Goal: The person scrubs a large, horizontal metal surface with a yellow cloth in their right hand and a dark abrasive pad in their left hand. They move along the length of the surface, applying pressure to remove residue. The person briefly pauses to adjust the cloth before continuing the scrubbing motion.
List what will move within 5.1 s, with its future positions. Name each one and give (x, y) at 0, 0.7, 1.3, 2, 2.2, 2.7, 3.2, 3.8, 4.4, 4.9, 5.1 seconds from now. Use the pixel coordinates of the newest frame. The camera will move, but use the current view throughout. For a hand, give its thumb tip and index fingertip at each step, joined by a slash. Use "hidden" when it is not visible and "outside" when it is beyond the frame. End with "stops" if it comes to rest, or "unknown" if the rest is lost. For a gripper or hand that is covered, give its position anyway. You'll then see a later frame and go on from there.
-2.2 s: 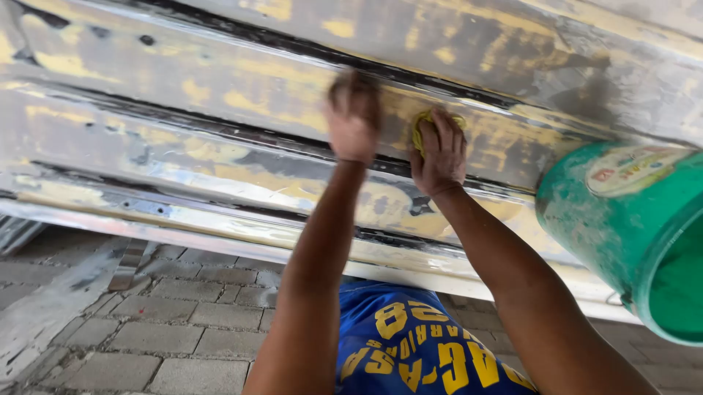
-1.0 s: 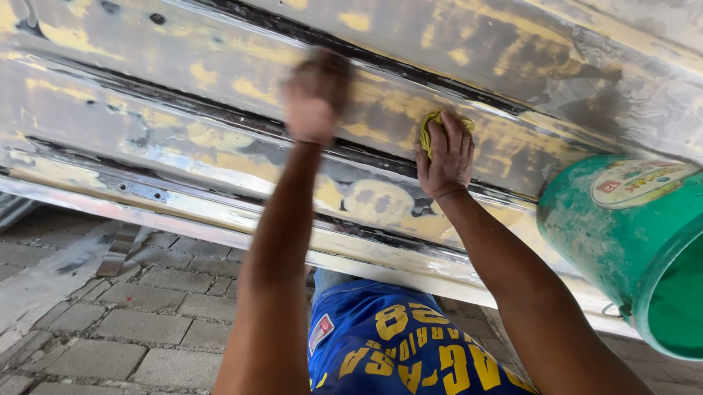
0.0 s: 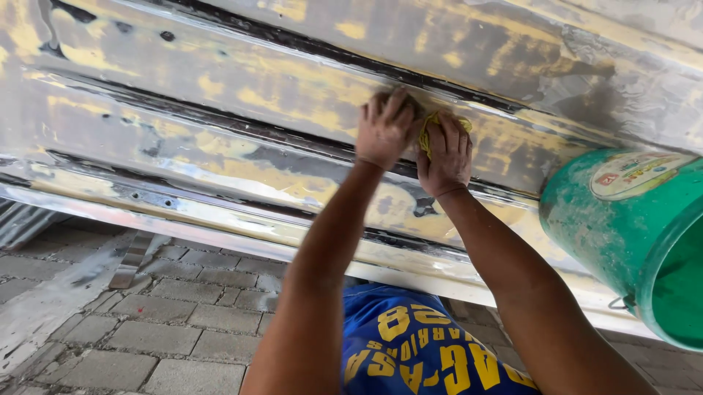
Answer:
dark abrasive pad: (404, 103) (278, 105) (267, 107) (327, 117) (350, 124) (359, 127) (369, 131) (373, 131) (360, 123) (398, 97) (279, 50)
left hand: (417, 119)/(408, 107) (288, 114)/(280, 107) (286, 112)/(273, 111) (341, 124)/(326, 115) (359, 136)/(345, 129) (373, 138)/(360, 140) (378, 139)/(371, 137) (386, 140)/(376, 134) (360, 139)/(349, 126) (395, 114)/(393, 105) (293, 54)/(277, 54)

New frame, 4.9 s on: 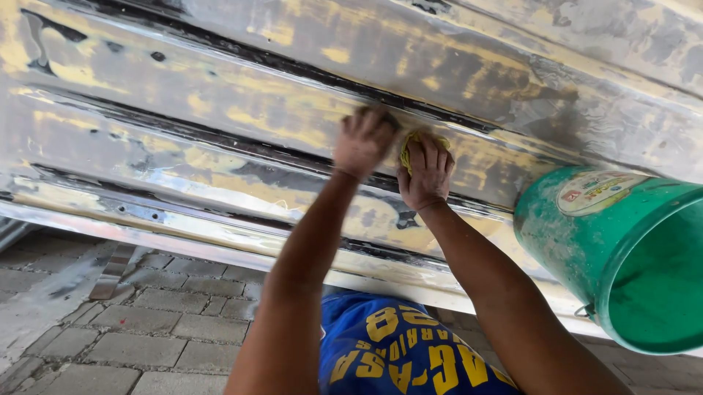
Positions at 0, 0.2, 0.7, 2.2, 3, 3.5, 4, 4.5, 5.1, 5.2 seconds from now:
yellow cloth: (417, 145) (420, 144) (417, 144) (536, 235) (516, 232) (511, 231) stops
dark abrasive pad: (382, 117) (263, 77) (271, 115) (374, 171) (423, 172) (461, 183) (490, 190) (514, 196) (510, 198) (465, 180)
left hand: (380, 134)/(378, 125) (278, 80)/(262, 80) (284, 121)/(262, 105) (386, 182)/(368, 175) (416, 183)/(420, 186) (450, 194)/(460, 196) (474, 200)/(487, 202) (498, 205)/(505, 207) (493, 202)/(501, 205) (454, 188)/(463, 193)
right hand: (401, 167)/(411, 140) (403, 166)/(412, 141) (400, 161)/(411, 141) (515, 237)/(542, 231) (493, 241)/(521, 230) (490, 240)/(517, 228) stops

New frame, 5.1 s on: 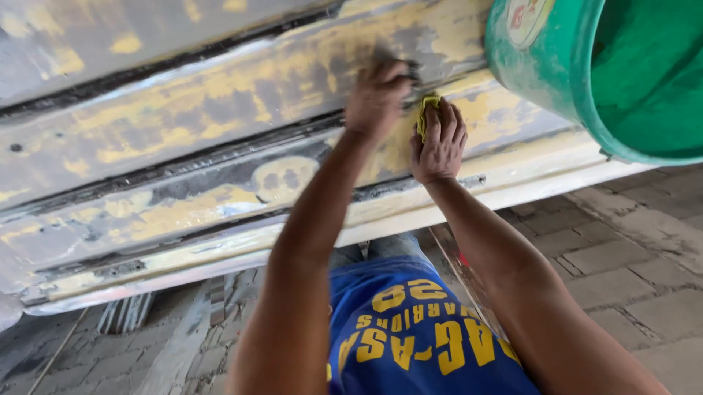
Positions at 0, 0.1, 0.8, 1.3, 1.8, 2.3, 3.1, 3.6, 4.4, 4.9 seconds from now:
dark abrasive pad: (405, 72) (340, 84) (262, 112) (342, 87) (401, 70) (386, 31) (342, 2) outside (276, 22) (301, 14)
left hand: (392, 89)/(399, 87) (338, 99)/(345, 99) (265, 122)/(271, 124) (345, 104)/(349, 101) (394, 87)/(397, 90) (382, 44)/(390, 36) (339, 17)/(340, 19) outside (283, 38)/(284, 42) (306, 29)/(313, 26)

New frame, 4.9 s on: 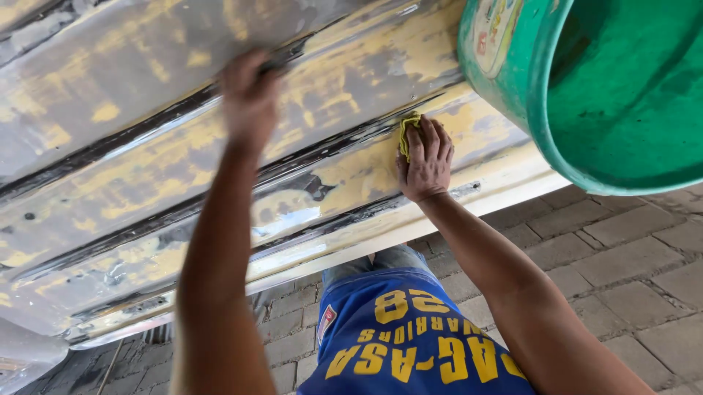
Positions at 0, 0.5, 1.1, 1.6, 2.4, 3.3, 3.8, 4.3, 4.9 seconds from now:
yellow cloth: (410, 129) (412, 128) (410, 127) (414, 126) (418, 134) (249, 187) (331, 134) (404, 160) (416, 153)
dark abrasive pad: (270, 65) hidden hidden (230, 84) (315, 59) (216, 183) (222, 180) (309, 155) (346, 143)
left hand: (277, 78)/(282, 74) (409, 9)/(430, 0) (409, 6)/outside (237, 99)/(241, 95) (316, 76)/(322, 78) (220, 192)/(218, 196) (227, 189)/(227, 192) (311, 169)/(318, 165) (342, 156)/(347, 153)
right hand: (399, 152)/(410, 124) (402, 152)/(415, 123) (402, 150)/(414, 121) (404, 151)/(416, 122) (408, 156)/(421, 128) (263, 194)/(254, 181) (326, 151)/(325, 130) (398, 181)/(406, 156) (410, 171)/(421, 144)

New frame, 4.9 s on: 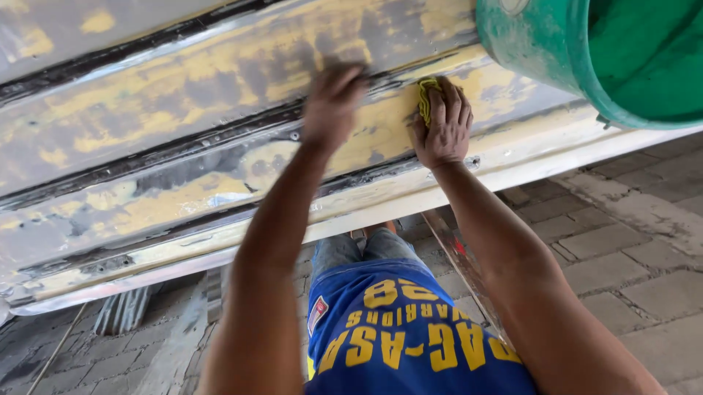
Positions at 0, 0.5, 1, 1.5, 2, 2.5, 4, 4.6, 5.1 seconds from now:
yellow cloth: (428, 95) (430, 94) (412, 93) (258, 105) (127, 151) (133, 160) (129, 164) stops
dark abrasive pad: (355, 75) (293, 119) (263, 130) (248, 167) (181, 194) (158, 203) (50, 259) (40, 258) (77, 231)
left hand: (348, 91)/(355, 86) (297, 134)/(300, 127) (269, 146)/(269, 142) (247, 181)/(240, 170) (193, 202)/(182, 197) (170, 213)/(158, 209) (67, 255)/(66, 254) (55, 255)/(54, 251) (71, 237)/(60, 238)
right hand: (418, 117)/(436, 85) (420, 117)/(434, 86) (404, 114)/(415, 85) (267, 122)/(256, 99) (155, 173)/(125, 161) (157, 177)/(128, 167) stops

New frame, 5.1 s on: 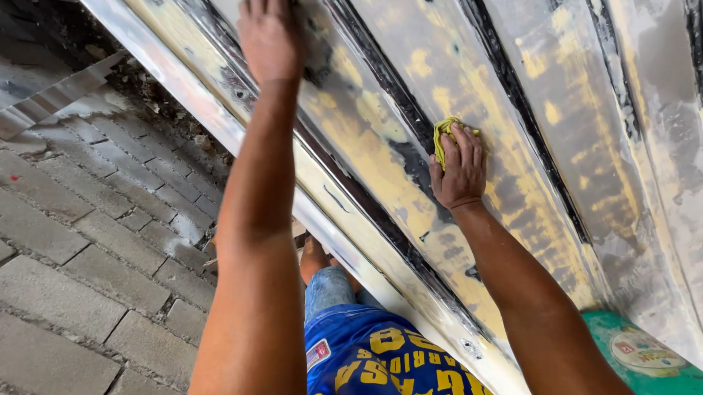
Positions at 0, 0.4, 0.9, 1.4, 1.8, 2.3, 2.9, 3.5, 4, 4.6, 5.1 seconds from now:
yellow cloth: (449, 134) (452, 133) (451, 139) (451, 142) (453, 143) (406, 201) (370, 185) (370, 183) (374, 187) (319, 211) (348, 220)
dark abrasive pad: (333, 60) (375, 99) (378, 149) (385, 186) (358, 149) (302, 167) (299, 151) (281, 182) (335, 241) (297, 197) (315, 186)
left hand: (304, 35)/(300, 22) (371, 122)/(382, 107) (376, 165)/(385, 152) (379, 201)/(386, 190) (360, 172)/(362, 157) (316, 185)/(317, 172) (309, 170)/(306, 157) (290, 202)/(288, 189) (333, 250)/(333, 240) (307, 204)/(301, 196) (314, 200)/(315, 190)
right hand: (435, 156)/(445, 134) (436, 156)/(447, 133) (437, 162)/(447, 139) (435, 164)/(446, 141) (436, 164)/(446, 141) (394, 216)/(400, 194) (361, 202)/(363, 183) (362, 201)/(365, 181) (366, 204)/(370, 186) (321, 230)/(316, 201) (342, 233)/(343, 209)

